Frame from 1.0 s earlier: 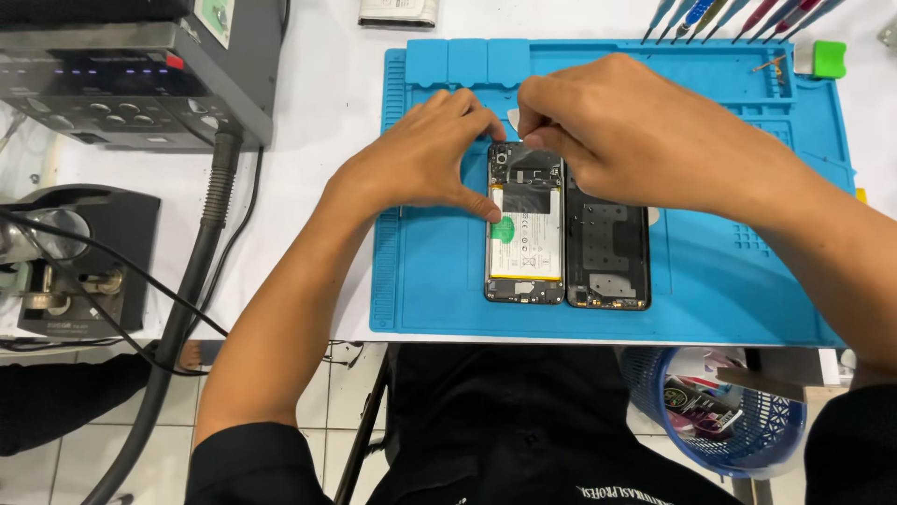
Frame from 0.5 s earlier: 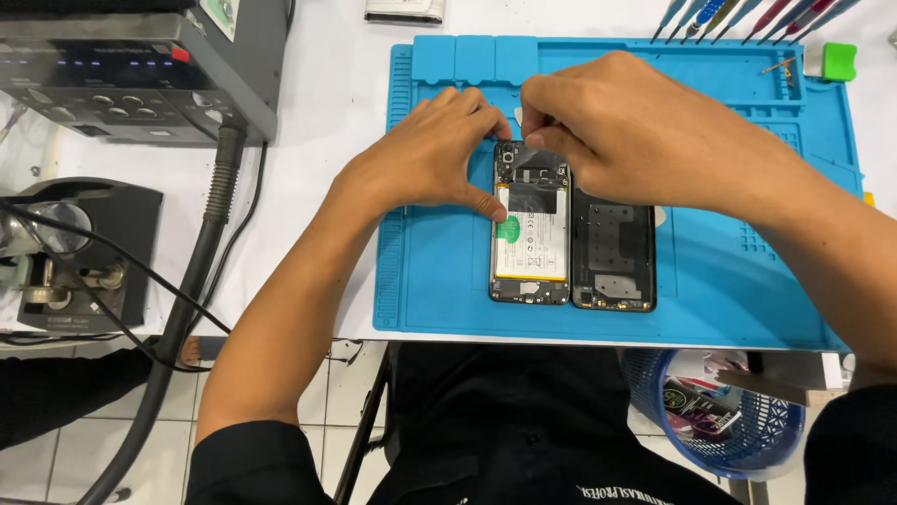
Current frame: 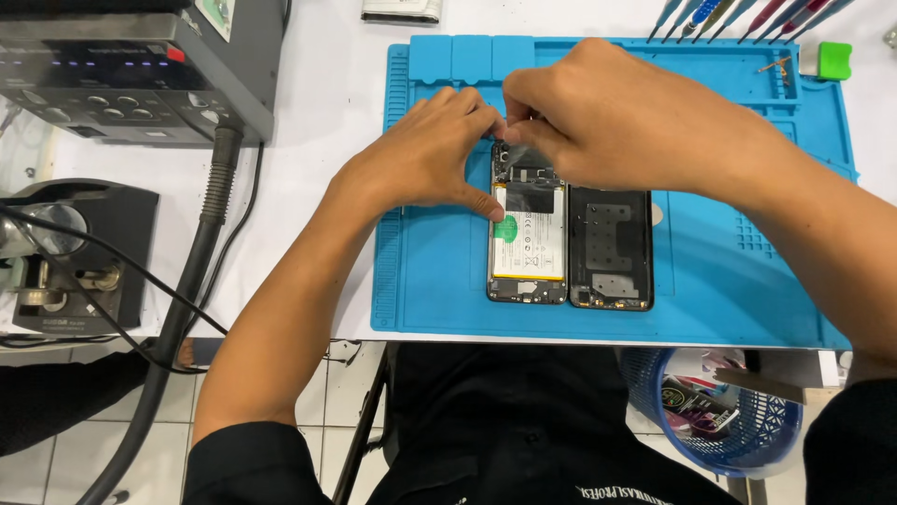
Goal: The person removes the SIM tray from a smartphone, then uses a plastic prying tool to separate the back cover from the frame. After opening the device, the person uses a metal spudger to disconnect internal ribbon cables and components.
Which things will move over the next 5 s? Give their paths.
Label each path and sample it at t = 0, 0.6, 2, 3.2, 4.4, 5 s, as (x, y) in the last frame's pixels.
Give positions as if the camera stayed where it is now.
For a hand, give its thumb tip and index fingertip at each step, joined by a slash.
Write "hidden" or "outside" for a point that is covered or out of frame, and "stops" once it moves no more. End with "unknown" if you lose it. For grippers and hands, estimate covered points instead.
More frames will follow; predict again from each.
metal spudger with blade tip: hidden hidden hidden hidden (695, 112) (570, 108)
left hand: (502, 227)/(493, 148) (501, 225)/(493, 150) (501, 223)/(498, 141) (501, 225)/(495, 148) (541, 139)/(547, 137) (524, 214)/(503, 147)
right hand: (517, 129)/(537, 138) (492, 140)/(516, 140) (533, 123)/(513, 141) (512, 146)/(516, 145) (686, 118)/(681, 114) (583, 96)/(574, 98)

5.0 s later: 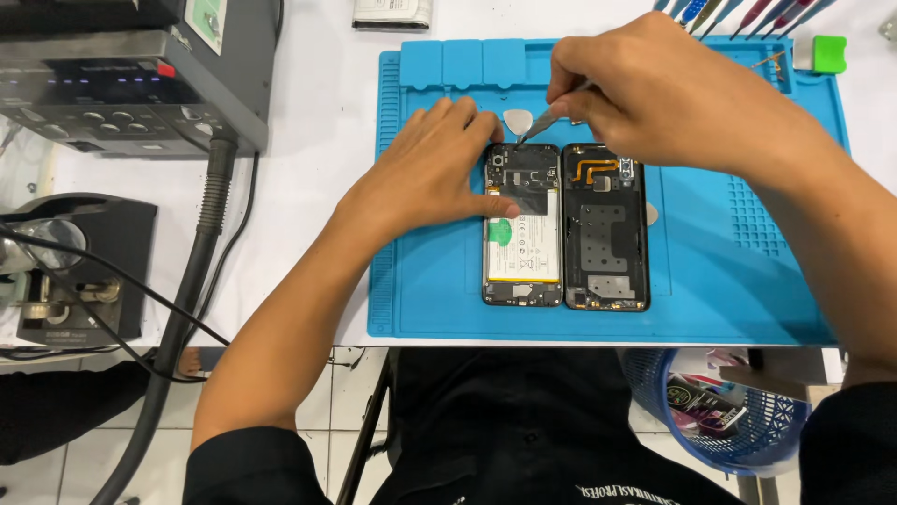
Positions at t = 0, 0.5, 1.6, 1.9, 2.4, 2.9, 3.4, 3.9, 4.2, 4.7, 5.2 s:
metal spudger with blade tip: (558, 109) (541, 116) (537, 121) (538, 119) (539, 112) (543, 110) (546, 109) (552, 108) (557, 104) (637, 143) (730, 114)
left hand: (516, 217)/(495, 149) (513, 217)/(493, 149) (513, 216)/(493, 149) (514, 216)/(493, 150) (514, 216)/(493, 149) (514, 217)/(493, 149) (514, 217)/(493, 149) (514, 216)/(495, 148) (513, 217)/(495, 149) (570, 193)/(550, 189) (531, 157)/(540, 149)
right hand: (571, 98)/(562, 100) (527, 100)/(573, 103) (543, 95)/(542, 107) (532, 99)/(535, 101) (530, 113)/(522, 92) (542, 115)/(527, 103) (559, 107)/(531, 104) (568, 116)/(545, 110) (580, 95)/(556, 101) (658, 132)/(632, 139) (753, 96)/(730, 102)

